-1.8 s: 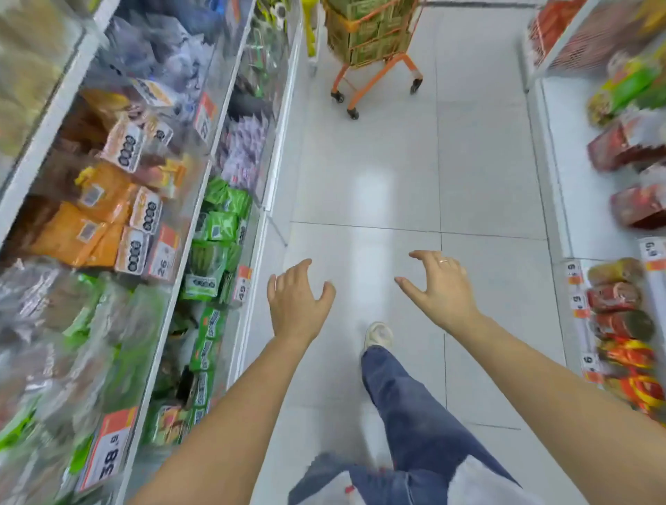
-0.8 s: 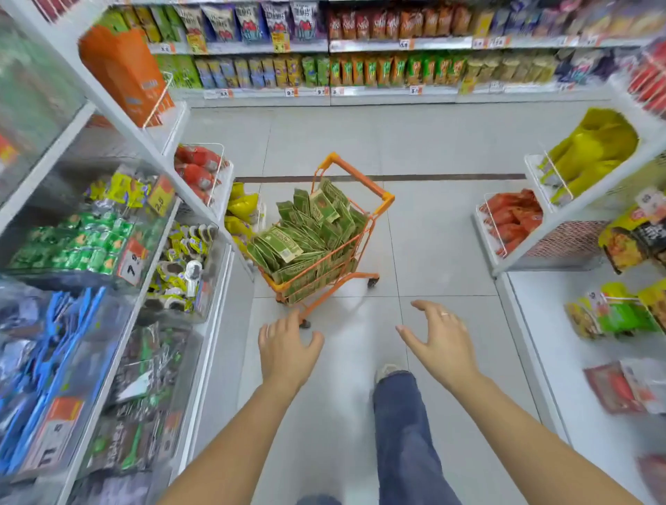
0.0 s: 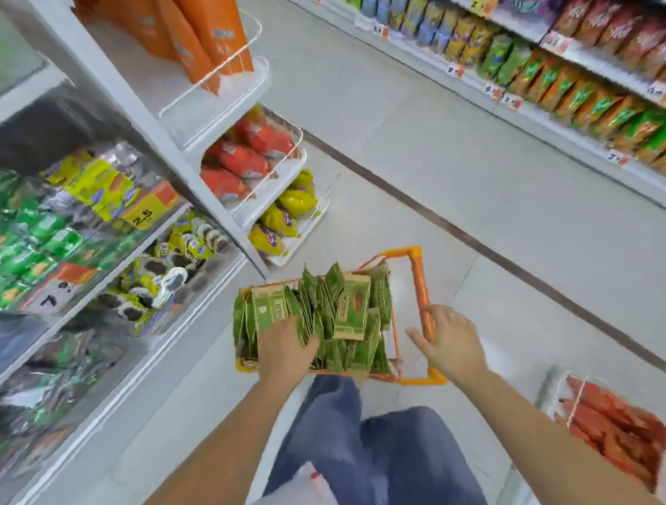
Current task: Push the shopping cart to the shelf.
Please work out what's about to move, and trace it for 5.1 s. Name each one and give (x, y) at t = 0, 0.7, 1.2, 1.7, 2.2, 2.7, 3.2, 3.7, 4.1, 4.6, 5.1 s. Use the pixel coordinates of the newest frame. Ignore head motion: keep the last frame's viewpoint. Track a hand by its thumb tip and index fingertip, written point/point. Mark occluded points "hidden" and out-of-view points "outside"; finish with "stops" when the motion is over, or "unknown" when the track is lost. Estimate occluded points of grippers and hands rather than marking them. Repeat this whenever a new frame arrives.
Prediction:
small orange shopping cart: (328, 323) (329, 310) (314, 328) (247, 406) (183, 484) outside outside outside outside outside outside
left hand: (313, 331)/(296, 314) (440, 376)/(438, 388) (456, 426)/(458, 434) outside outside outside outside outside outside outside outside
right hand: (407, 326)/(424, 311) (415, 262)/(401, 255) (406, 296)/(385, 291) (322, 398)/(300, 389) outside outside outside outside outside outside unknown

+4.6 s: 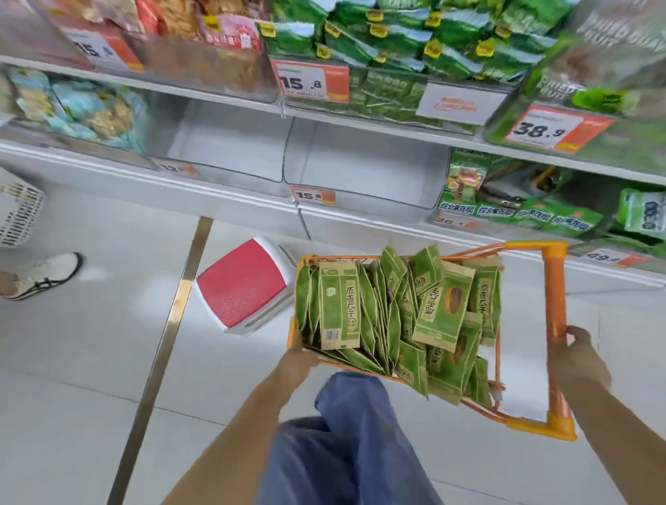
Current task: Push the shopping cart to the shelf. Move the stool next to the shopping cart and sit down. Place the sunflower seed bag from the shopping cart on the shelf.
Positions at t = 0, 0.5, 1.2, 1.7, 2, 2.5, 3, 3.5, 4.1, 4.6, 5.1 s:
small orange shopping cart: (411, 328) (448, 265) (448, 265) (448, 265) (448, 265) (448, 265) (404, 316) (371, 307) (353, 283) (342, 280) (336, 269)
red and white plastic stool: (246, 284) (246, 284) (249, 280) (225, 341) (222, 377) (228, 367) (228, 367) (228, 367) (228, 367) hidden hidden
green sunflower seed bag: (339, 304) (339, 304) (339, 304) (339, 304) (339, 304) (339, 304) (339, 304) (339, 304) (339, 304) (248, 265) (245, 261)
left hand: (331, 367)/(318, 335) (250, 330)/(252, 308) (215, 300)/(206, 297) (188, 349)/(189, 333) (184, 378)/(173, 360) (242, 334)/(248, 319) (313, 281)/(314, 296) (281, 266)/(279, 276) (241, 236)/(247, 233) (223, 247)/(238, 233) (201, 220)/(203, 197)
right hand: (561, 341)/(567, 330) (315, 311)/(312, 292) (262, 268)/(279, 255) (257, 324)/(269, 339) (262, 370)/(270, 383) (304, 333)/(308, 330) (535, 343)/(565, 355) (499, 325)/(525, 349) (318, 222)/(326, 212) (230, 237)/(252, 217) (235, 228)/(249, 212)

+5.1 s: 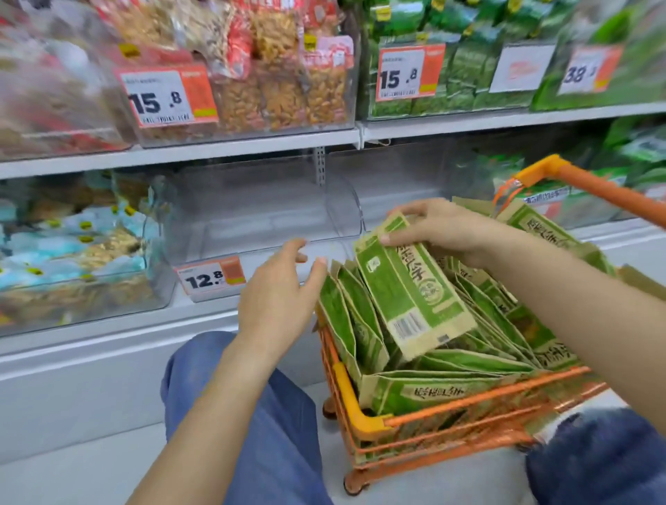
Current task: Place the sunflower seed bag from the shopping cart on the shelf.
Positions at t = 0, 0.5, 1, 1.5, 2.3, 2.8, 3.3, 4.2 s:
green sunflower seed bag: (414, 286) (340, 226) (297, 202) (309, 188) (314, 175) (314, 175) (314, 175) hidden
green sunflower seed bag: (338, 323) (338, 323) (338, 323) (338, 323) (338, 323) (334, 328) (337, 244) (308, 185)
left hand: (327, 251)/(307, 236) (339, 207)/(339, 213) (287, 195)/(291, 198) (303, 190)/(301, 184) (318, 198)/(324, 193) (313, 290)/(323, 281) (318, 189)/(316, 198) (301, 175)/(293, 177)
right hand: (377, 245)/(378, 228) (357, 152)/(363, 166) (340, 193)/(358, 189) (351, 213)/(358, 213) (342, 202)/(358, 189) (362, 244)/(365, 253) (336, 216)/(324, 222) (349, 214)/(355, 189)

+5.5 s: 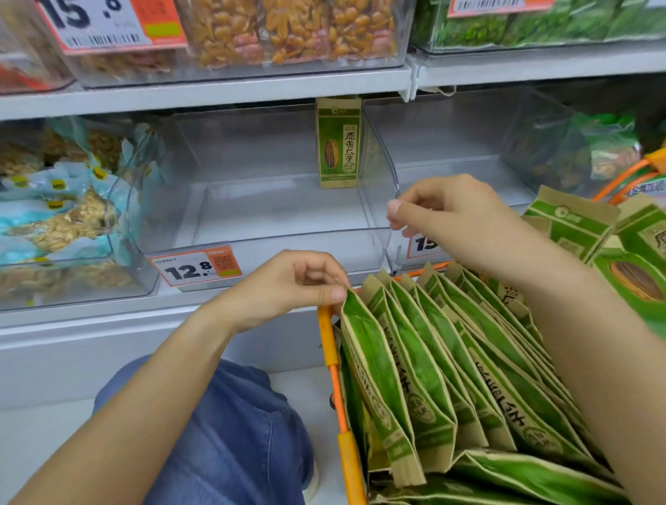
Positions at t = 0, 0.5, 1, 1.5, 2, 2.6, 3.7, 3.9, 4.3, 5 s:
green sunflower seed bag: (380, 380) (362, 260) (321, 170) (342, 150) (341, 152) (344, 218) (344, 218) (344, 218) (344, 218) (329, 194)
green sunflower seed bag: (414, 370) (414, 370) (414, 370) (414, 370) (414, 370) (402, 371) (320, 194) (316, 182) (358, 204) (371, 199)
left hand: (346, 297)/(350, 290) (315, 144)/(331, 172) (308, 158)/(303, 166) (334, 143)/(328, 143) (332, 156)/(315, 146) (373, 302)/(371, 295) (317, 176)/(318, 178) (321, 167)/(316, 158) (351, 186)/(355, 175) (326, 247)/(334, 225)
right hand: (384, 198)/(389, 224) (352, 215)/(352, 240) (376, 188)/(402, 163) (393, 197)/(400, 180) (389, 200)/(396, 180) (377, 208)/(381, 234) (379, 202)/(397, 182) (382, 204)/(395, 189) (355, 198)/(362, 184) (370, 183)/(374, 175)

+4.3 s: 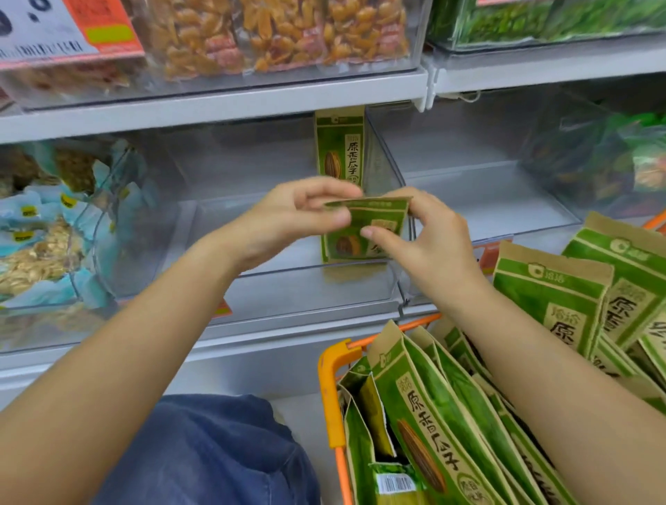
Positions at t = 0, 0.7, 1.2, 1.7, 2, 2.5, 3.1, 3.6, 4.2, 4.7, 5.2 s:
green sunflower seed bag: (352, 271) (330, 216) (341, 169) (342, 155) (346, 150) stops
green sunflower seed bag: (364, 229) (380, 223) (373, 228) (371, 235) (367, 231) (343, 175) (347, 177) (342, 219) (343, 259) stops
green sunflower seed bag: (429, 422) (429, 422) (429, 422) (429, 422) (429, 422) (429, 422) (429, 422) (429, 422) (439, 441) (381, 296) (327, 210)
left hand: (357, 216)/(361, 199) (329, 273)/(337, 247) (333, 169)/(326, 169) (334, 153)/(315, 165) (358, 237)/(361, 216) (334, 165)/(325, 157) (346, 175)/(320, 175) (345, 174)/(312, 157) (385, 349)/(383, 346) (367, 257)/(381, 255) (325, 193)/(324, 200)
right hand: (361, 227)/(369, 209) (379, 210)/(383, 198) (375, 218)/(380, 206) (376, 221)/(380, 215) (378, 218)/(373, 209) (394, 222)/(408, 164) (399, 216)/(404, 164) (395, 220)/(409, 166) (396, 291)/(410, 311) (375, 231)/(371, 245) (387, 209)/(411, 185)

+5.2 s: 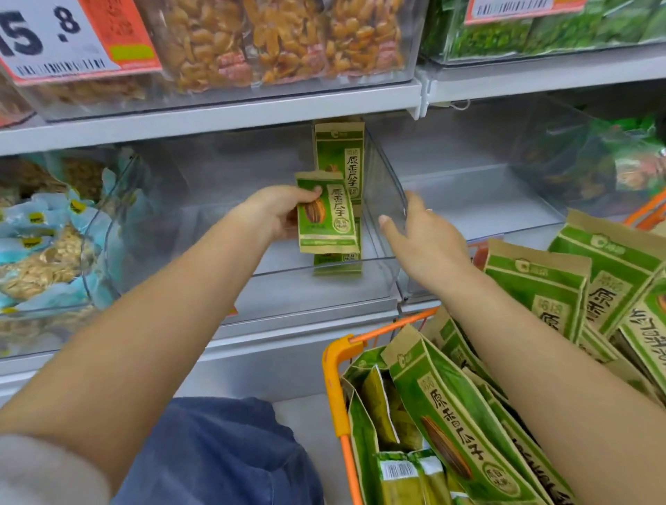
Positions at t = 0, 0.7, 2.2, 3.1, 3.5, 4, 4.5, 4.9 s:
green sunflower seed bag: (327, 212) (356, 239) (344, 189) (341, 179) (343, 198) (359, 295) stops
green sunflower seed bag: (458, 422) (458, 422) (458, 422) (458, 422) (458, 422) (458, 422) (415, 347) (323, 219)
left hand: (324, 196)/(324, 203) (358, 244)/(353, 245) (330, 202)/(313, 176) (341, 210)/(301, 182) (339, 191)/(298, 169) (401, 271)/(412, 256) (395, 258)/(379, 265) (314, 198)/(326, 205)
right hand: (384, 211)/(407, 187) (381, 213)/(401, 205) (373, 216)/(398, 203) (374, 216)/(399, 205) (373, 217)/(398, 205) (403, 209)/(403, 207) (405, 313)/(406, 309) (394, 195)/(400, 188)

